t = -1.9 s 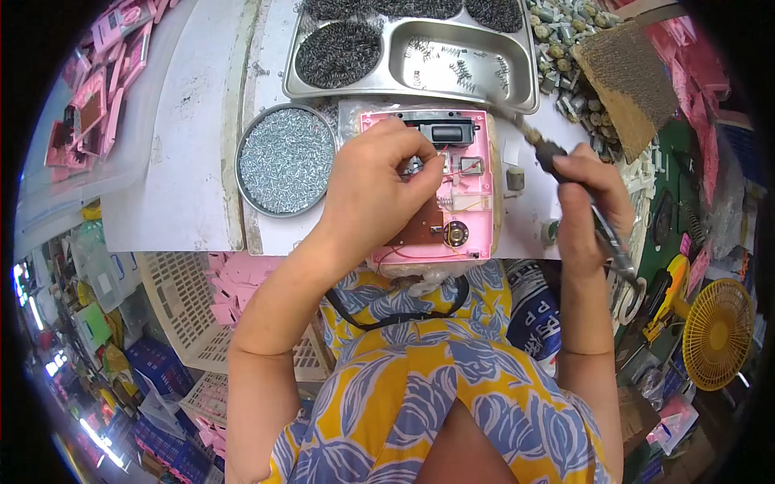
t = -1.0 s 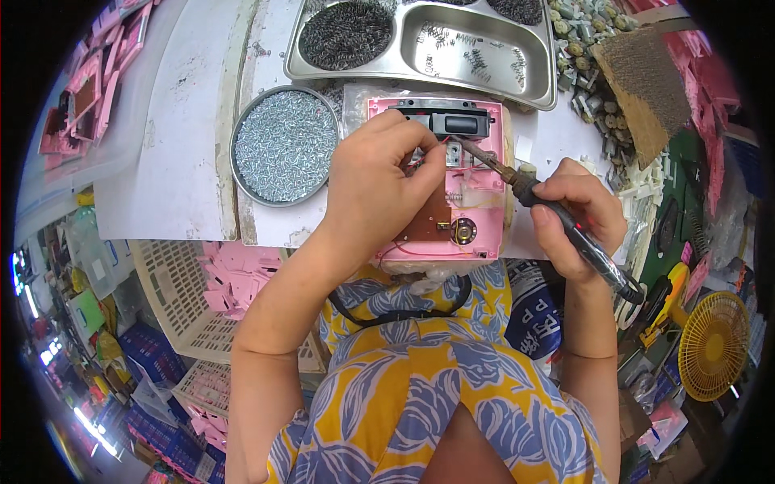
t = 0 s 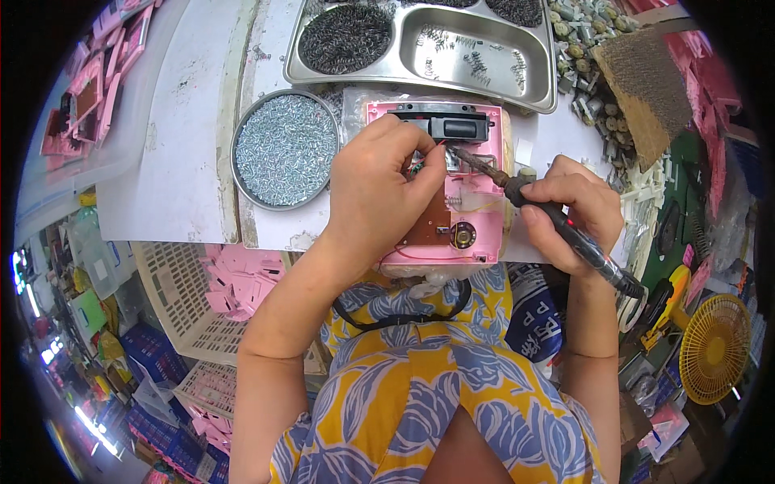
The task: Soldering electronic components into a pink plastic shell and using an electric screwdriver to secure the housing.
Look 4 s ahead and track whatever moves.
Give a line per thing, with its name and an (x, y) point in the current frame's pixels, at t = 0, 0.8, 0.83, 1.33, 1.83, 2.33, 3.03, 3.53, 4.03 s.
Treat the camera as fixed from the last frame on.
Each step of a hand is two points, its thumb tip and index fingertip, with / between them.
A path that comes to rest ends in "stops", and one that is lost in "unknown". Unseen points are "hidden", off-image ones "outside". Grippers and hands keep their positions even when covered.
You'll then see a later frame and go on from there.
soldering iron: (541, 208) (548, 209) (552, 211) (580, 228) (597, 227) (607, 236) (600, 237) (601, 233) (571, 288)
left hand: (437, 153)/(425, 156) (435, 148)/(425, 153) (435, 148)/(424, 153) (431, 147)/(420, 155) (460, 175)/(448, 160) (472, 189)/(472, 172) (441, 250)/(457, 240) (449, 241)/(460, 232) (459, 221)/(467, 213)
right hand: (519, 210)/(528, 189) (531, 214)/(542, 191) (535, 216)/(547, 194) (565, 229)/(575, 210) (583, 227)/(594, 209) (595, 236)/(608, 220) (591, 239)/(602, 223) (592, 234)/(604, 215) (563, 290)/(568, 274)

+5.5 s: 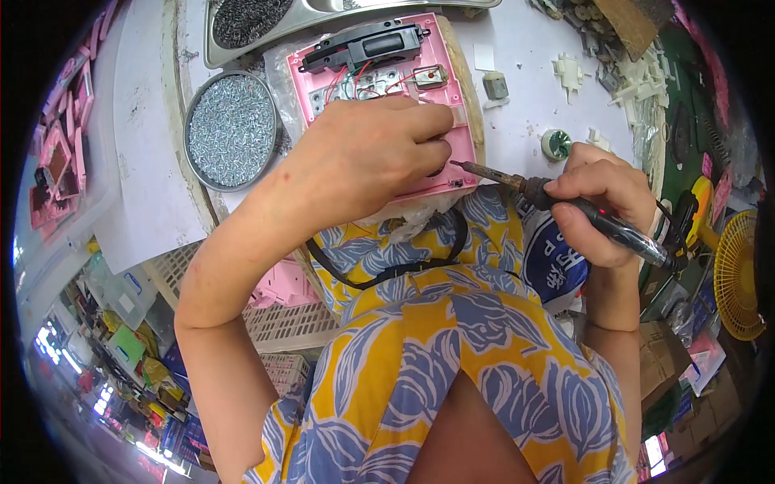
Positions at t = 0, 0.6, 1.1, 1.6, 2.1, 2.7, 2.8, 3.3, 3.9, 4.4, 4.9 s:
soldering iron: (561, 201) (554, 199) (687, 230) (725, 186) hidden hidden hidden hidden hidden hidden hidden
left hand: (415, 169)/(437, 150) (417, 171)/(434, 156) (405, 167)/(408, 157) (399, 164)/(423, 151) (325, 132)/(307, 91) (408, 95)/(415, 74) (392, 94)/(395, 76) (369, 110)/(378, 94) (371, 205)/(397, 118) (349, 209)/(377, 136) (387, 186)/(363, 14)
right hand: (549, 211)/(554, 189) (534, 207)/(538, 186) (700, 226)/(696, 213) (734, 188)/(731, 187) (508, 221)/(516, 184) (467, 133)/(475, 107) (456, 90)/(471, 79) (438, 79)/(455, 78) unknown

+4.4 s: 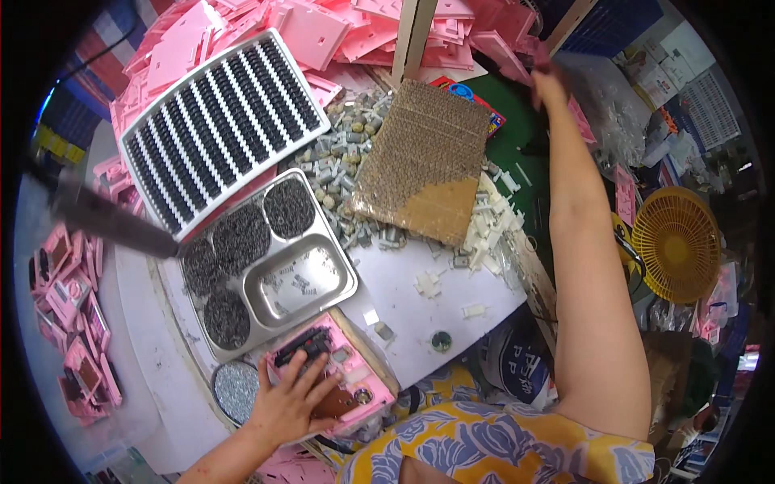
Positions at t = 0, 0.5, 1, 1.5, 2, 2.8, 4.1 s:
pink plastic back cover: (503, 57) (464, 197) (325, 376) (327, 376) (320, 382) stops
grey electric screwdriver: (109, 220) hidden hidden hidden hidden (258, 403) outside
left hand: (335, 423)/(333, 376) (340, 420)/(291, 357) (313, 384)/(252, 352) (312, 396)/(279, 375) (264, 392)/(250, 383) (245, 381)/(242, 385) (367, 418)/(353, 423)
right hand: (534, 70)/(541, 66) (563, 196)/(526, 128) (375, 378)/(364, 325) (376, 374)/(351, 336) (361, 285)/(343, 243) (272, 352)/(216, 272) outside

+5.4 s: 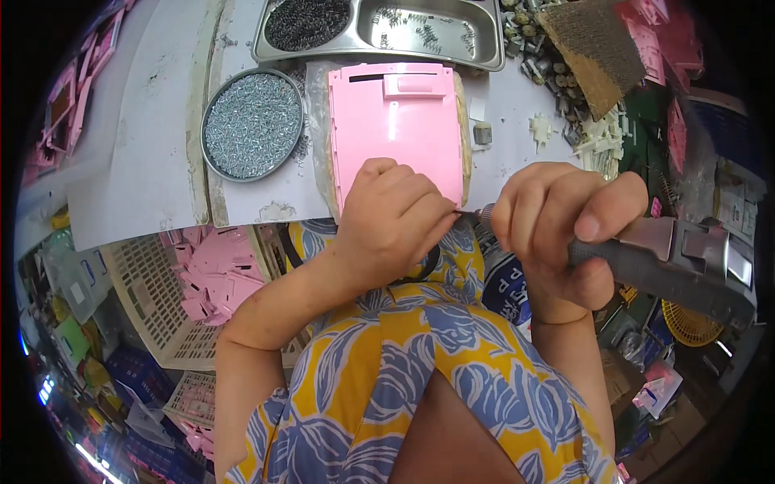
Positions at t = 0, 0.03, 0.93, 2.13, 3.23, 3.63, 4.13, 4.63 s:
grey electric screwdriver: (624, 252) (627, 252) (648, 168) (574, 16) outside outside outside (405, 41)
left hand: (440, 216)/(450, 206) (437, 215)/(448, 205) (384, 160)/(382, 152) (262, 102)/(246, 115) (274, 130)/(268, 126) (287, 121)/(277, 118) (345, 143)/(334, 130) (274, 113)/(264, 119)
right hand: (604, 291)/(605, 216) (603, 289)/(605, 214) (672, 202)/(655, 120) (492, 17)/(496, 6) outside (327, 2)/outside (307, 20)/(296, 1) (288, 111)/(309, 88)

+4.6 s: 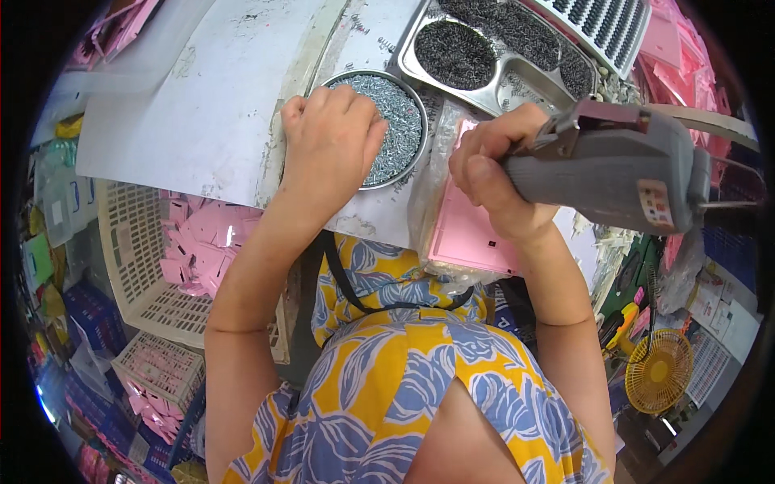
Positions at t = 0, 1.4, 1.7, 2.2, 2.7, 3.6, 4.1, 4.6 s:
pink plastic shell with circuit board: (480, 208) (480, 208) (480, 208) (480, 208) (480, 208) (282, 192) hidden hidden
pink plastic back cover: (480, 206) (480, 206) (480, 206) (480, 206) (480, 206) (286, 189) hidden hidden
grey electric screwdriver: (581, 169) (642, 224) (610, 179) (624, 234) (555, 373) (668, 366) (753, 247) hidden
left hand: (381, 125)/(368, 127) (464, 213)/(457, 211) (419, 182)/(400, 187) (443, 194)/(447, 185) (376, 189)/(396, 135) (241, 215)/(195, 188) (202, 188)/(174, 174) outside
right hand: (456, 159)/(481, 148) (598, 206)/(587, 160) (503, 152)/(515, 134) (572, 206)/(571, 147) (514, 297)/(524, 251) (707, 372)/(715, 341) (662, 192)/(681, 121) (649, 193)/(683, 163)

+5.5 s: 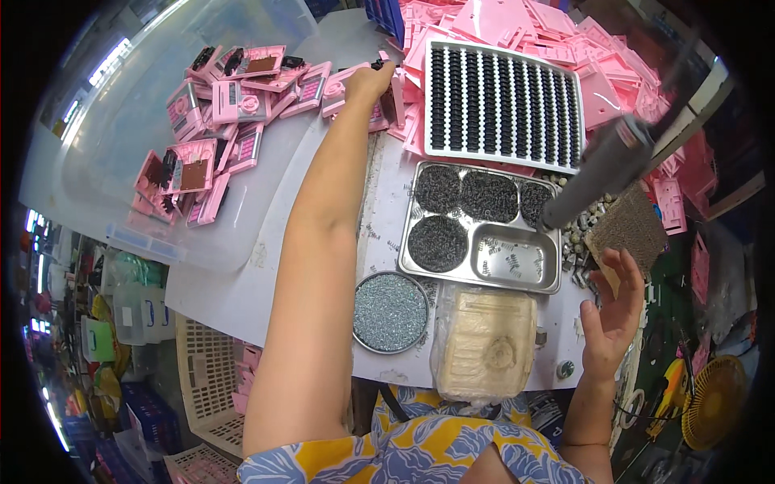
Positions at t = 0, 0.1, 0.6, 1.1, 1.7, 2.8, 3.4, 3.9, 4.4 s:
pink plastic shell with circuit board and loose wires: (385, 94) (391, 93) (458, 269) (491, 342) (487, 338) stops
left hand: (393, 68)/(375, 83) (389, 71)/(380, 81) (443, 347)/(449, 329) (451, 391)/(459, 384) (480, 383)/(485, 373) (492, 361)/(499, 349) (481, 411)/(500, 400) (471, 406)/(481, 395) (443, 415)/(437, 412)
right hand: (583, 304)/(620, 250) (576, 310)/(608, 257) (492, 270)/(457, 245) (516, 335)/(535, 336) (508, 400)/(535, 343) (504, 444)/(500, 438) (506, 371)/(505, 363) (499, 398)/(497, 382) (453, 394)/(461, 388)

